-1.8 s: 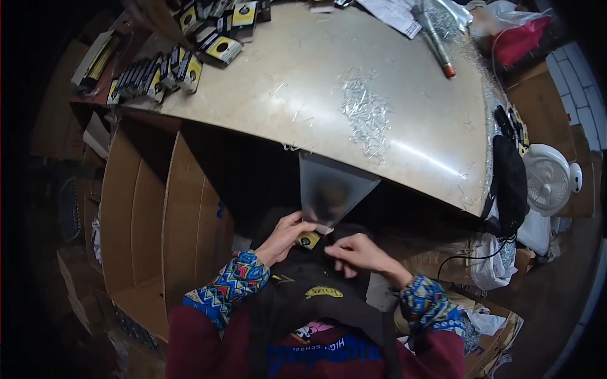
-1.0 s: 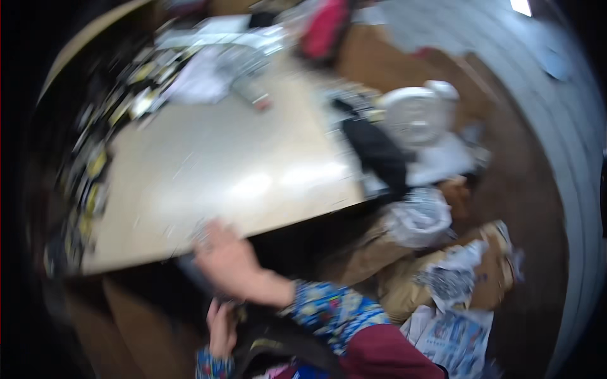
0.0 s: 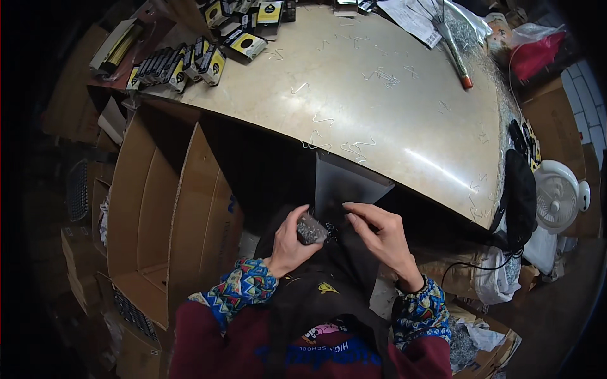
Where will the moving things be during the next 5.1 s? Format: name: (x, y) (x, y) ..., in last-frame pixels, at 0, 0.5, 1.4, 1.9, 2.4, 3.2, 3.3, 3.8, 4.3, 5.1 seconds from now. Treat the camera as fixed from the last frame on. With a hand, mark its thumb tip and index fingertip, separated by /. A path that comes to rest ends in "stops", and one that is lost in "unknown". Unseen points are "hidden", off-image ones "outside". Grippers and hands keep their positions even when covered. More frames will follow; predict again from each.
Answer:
small black and yellow box: (310, 230) (338, 203) (379, 146) (340, 164) (347, 180) (339, 175) (339, 177) (338, 181) (321, 122) (256, 44)
bunch of metal paper clips: (311, 227) (340, 198) hidden hidden hidden hidden hidden hidden hidden hidden
left hand: (320, 245)/(307, 210) (349, 220)/(342, 174) (302, 84)/(285, 48) (350, 188)/(330, 140) (350, 190)/(341, 153) (342, 188)/(333, 160) (342, 189)/(332, 163) (341, 187)/(330, 163) (324, 140)/(307, 101) (256, 82)/(246, 67)
right hand: (350, 221)/(345, 208) (357, 199)/(357, 189) (404, 142)/(403, 140) (401, 164)/(397, 152) (349, 181)/(349, 165) (344, 186)/(346, 170) (343, 187)/(346, 170) (346, 183)/(349, 170) (385, 168)/(384, 152) (468, 79)/(480, 75)

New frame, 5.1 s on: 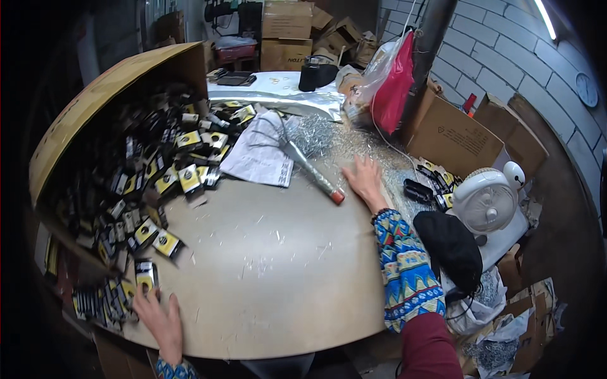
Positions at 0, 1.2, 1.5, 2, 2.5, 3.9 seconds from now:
small black and yellow box: (146, 276) (125, 292) stops
small black and yellow box: (144, 234) (250, 378) outside outside outside (275, 347)
bunch of metal paper clips: (358, 161) (279, 280) (260, 312) (296, 377) outside (271, 351)
left hand: (167, 301)/(152, 292) (239, 377)/(242, 369) outside/(286, 374) outside/(288, 377) outside (285, 368)/(257, 352)
right hand: (343, 170)/(353, 155) (291, 280)/(293, 252) (265, 325)/(270, 300) (305, 372)/(291, 371) outside (279, 357)/(276, 350)

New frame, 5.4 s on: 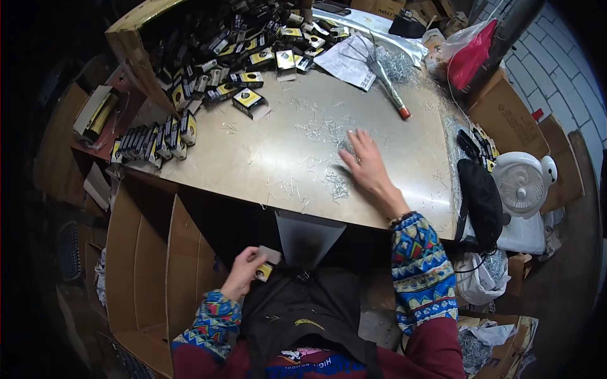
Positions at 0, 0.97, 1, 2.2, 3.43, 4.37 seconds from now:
small black and yellow box: (264, 268) (295, 271) (294, 272) (297, 243) stops
left hand: (266, 255)/(267, 252) (308, 285)/(292, 264) (306, 285)/(291, 265) (308, 251)/(290, 221) (307, 243)/(283, 209) (311, 246)/(290, 215)
right hand: (344, 154)/(350, 136) (306, 272)/(297, 262) (304, 277)/(294, 267) (304, 245)/(305, 232) (310, 240)/(307, 227) (306, 243)/(308, 226)

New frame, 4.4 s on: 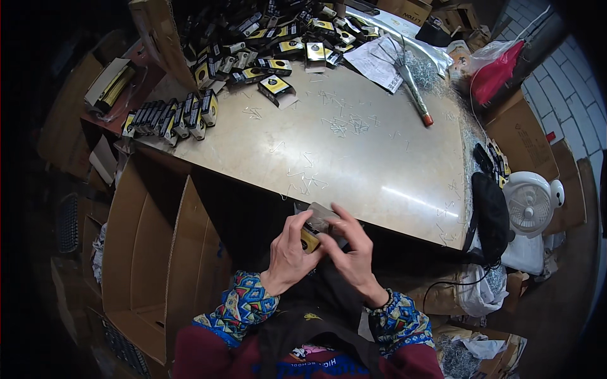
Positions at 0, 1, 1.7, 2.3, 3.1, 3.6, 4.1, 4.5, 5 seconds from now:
small black and yellow box: (312, 234) (314, 230) (312, 233) (310, 227) (253, 152) (226, 113) stops
small black and yellow box: (275, 88) (275, 88) (275, 88) (275, 88) (276, 91) (282, 101) (295, 146) (263, 247) (305, 278)
bunch of metal paper clips: hidden hidden hidden hidden hidden (457, 126) (398, 134) (349, 152) (317, 217)
left hand: (324, 242)/(308, 209) (328, 237)/(307, 211) (320, 238)/(308, 216) (319, 234)/(306, 217) (256, 108)/(273, 82) (273, 121)/(270, 99) (302, 138)/(297, 136) (257, 232)/(263, 228) (307, 269)/(307, 261)
right hand: (320, 240)/(324, 222) (324, 235)/(336, 208) (320, 236)/(320, 224) (319, 235)/(321, 224) (361, 133)/(364, 116) (450, 120)/(456, 120) (386, 142)/(391, 127) (344, 154)/(351, 129) (321, 230)/(317, 206)

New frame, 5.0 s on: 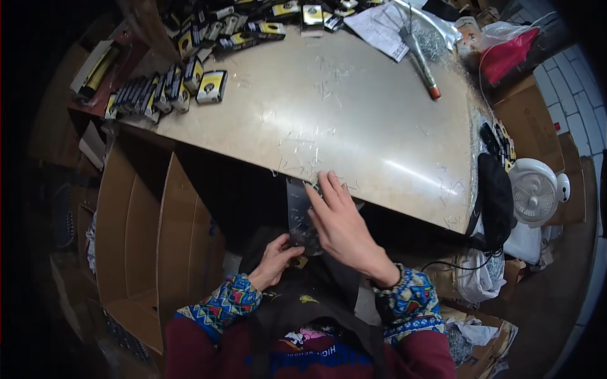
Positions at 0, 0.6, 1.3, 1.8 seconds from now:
small black and yellow box: (299, 259) (292, 256) (299, 234) (304, 223)
bunch of metal paper clips: (311, 194) (293, 251) hidden hidden
left hand: (302, 248)/(302, 239) (297, 263)/(288, 237) (313, 241)/(289, 202) (318, 231)/(291, 192)
right hand: (316, 209)/(311, 182) (305, 263)/(296, 248) (309, 221)/(316, 196) (313, 223)/(326, 191)

